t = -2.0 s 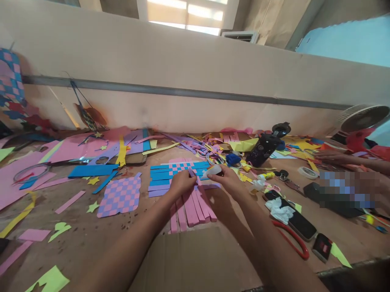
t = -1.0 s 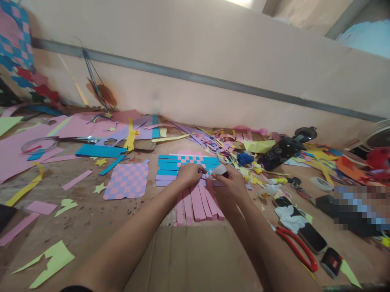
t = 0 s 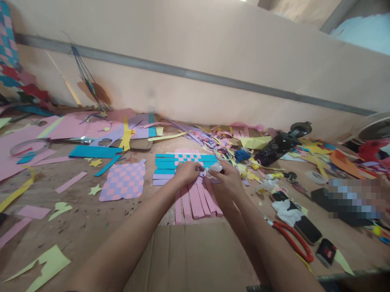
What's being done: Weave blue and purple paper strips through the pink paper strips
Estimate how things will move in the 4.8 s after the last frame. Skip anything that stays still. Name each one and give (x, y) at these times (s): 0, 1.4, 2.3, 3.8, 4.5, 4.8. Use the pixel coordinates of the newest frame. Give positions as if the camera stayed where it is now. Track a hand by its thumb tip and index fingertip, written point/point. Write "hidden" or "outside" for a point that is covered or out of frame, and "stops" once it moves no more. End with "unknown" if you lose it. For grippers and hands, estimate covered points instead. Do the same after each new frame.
right hand: (210, 170)/(214, 175) (209, 169)/(212, 170) (209, 168)/(211, 170) (211, 170)/(214, 166) (209, 169)/(213, 169) (210, 169)/(214, 170)

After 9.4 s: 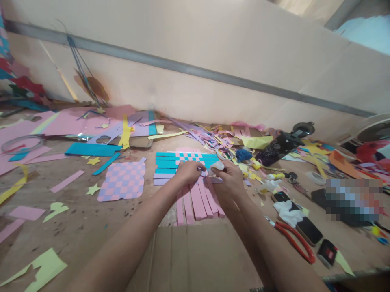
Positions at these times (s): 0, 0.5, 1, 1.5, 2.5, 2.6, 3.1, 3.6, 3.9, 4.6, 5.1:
small glue bottle with yellow label: (217, 167) (222, 165) (224, 165) (225, 166) (220, 165) stops
right hand: (214, 168)/(214, 172) (218, 166)/(219, 165) (218, 169)/(219, 163) (218, 170)/(219, 162) (212, 168)/(219, 170) stops

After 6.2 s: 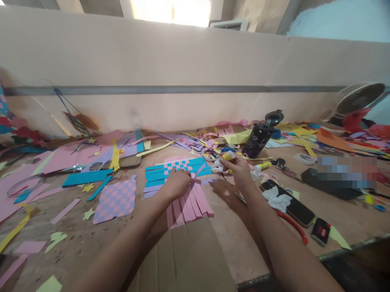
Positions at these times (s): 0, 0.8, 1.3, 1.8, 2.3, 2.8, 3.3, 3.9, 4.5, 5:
small glue bottle with yellow label: (226, 157) (226, 158) (225, 158) (221, 160) (219, 161) (221, 160) (221, 161) (198, 158) (196, 158) (194, 160)
purple paper strip: (197, 173) (197, 180) stops
blue paper strip: (204, 173) (204, 173) (204, 173) (204, 173) (204, 173) (203, 170) (195, 163) (187, 169) stops
left hand: (186, 183)/(197, 185) (188, 184)/(194, 185) (193, 183)/(198, 183) (191, 173)/(194, 170) (189, 170)/(191, 169) (196, 172)/(197, 169) (195, 172)/(197, 168) (184, 172)/(190, 168) stops
right hand: (219, 159)/(223, 160) (220, 159)/(223, 159) (219, 160)/(222, 160) (215, 161)/(220, 163) (214, 163)/(217, 164) (217, 161)/(220, 162) (215, 162)/(218, 163) (191, 161)/(196, 159) (190, 162)/(196, 160) (188, 165)/(194, 163)

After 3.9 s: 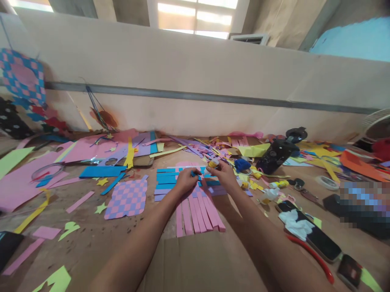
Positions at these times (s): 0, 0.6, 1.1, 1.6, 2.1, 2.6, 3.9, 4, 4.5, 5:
small glue bottle with yellow label: (213, 165) (211, 166) (208, 167) (208, 169) (208, 168) (208, 168) (208, 168) (209, 168) (223, 158) (230, 155)
blue paper strip: (198, 175) (197, 175) (197, 175) (197, 176) (198, 175) (198, 175) (198, 176) (199, 175) (208, 172) (210, 183)
left hand: (196, 178)/(201, 175) (196, 178)/(202, 177) (196, 178)/(202, 177) (196, 178)/(202, 177) (197, 178)/(202, 177) (196, 178)/(202, 177) (196, 178)/(202, 177) (196, 178)/(202, 177) (204, 175)/(204, 172) (200, 182)/(203, 184)
right hand: (206, 168)/(210, 167) (205, 169)/(210, 168) (202, 172)/(208, 171) (202, 173)/(207, 172) (202, 173)/(208, 172) (203, 173)/(208, 172) (202, 173)/(207, 171) (203, 172)/(208, 170) (218, 157)/(222, 158) (224, 153)/(227, 155)

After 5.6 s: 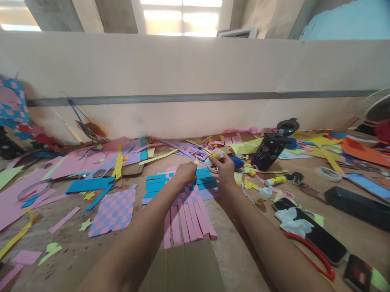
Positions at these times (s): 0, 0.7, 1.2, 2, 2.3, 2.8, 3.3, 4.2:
small glue bottle with yellow label: (216, 157) (215, 156) (210, 159) (197, 165) (195, 167) (196, 167) (197, 166) (212, 158)
blue paper strip: (203, 176) (193, 168) (180, 165) (181, 167) (181, 167) (180, 167) (180, 167) (195, 172)
left hand: (193, 176)/(195, 173) (189, 172)/(192, 170) (183, 170)/(186, 174) (183, 171)/(187, 174) (184, 171)/(187, 175) (184, 172)/(187, 175) (184, 172)/(187, 176) (189, 171)/(190, 178)
right hand: (209, 156)/(213, 157) (207, 157)/(212, 158) (204, 160)/(208, 161) (191, 170)/(195, 169) (190, 171)/(194, 170) (190, 171)/(195, 170) (191, 170)/(196, 170) (206, 157)/(210, 158)

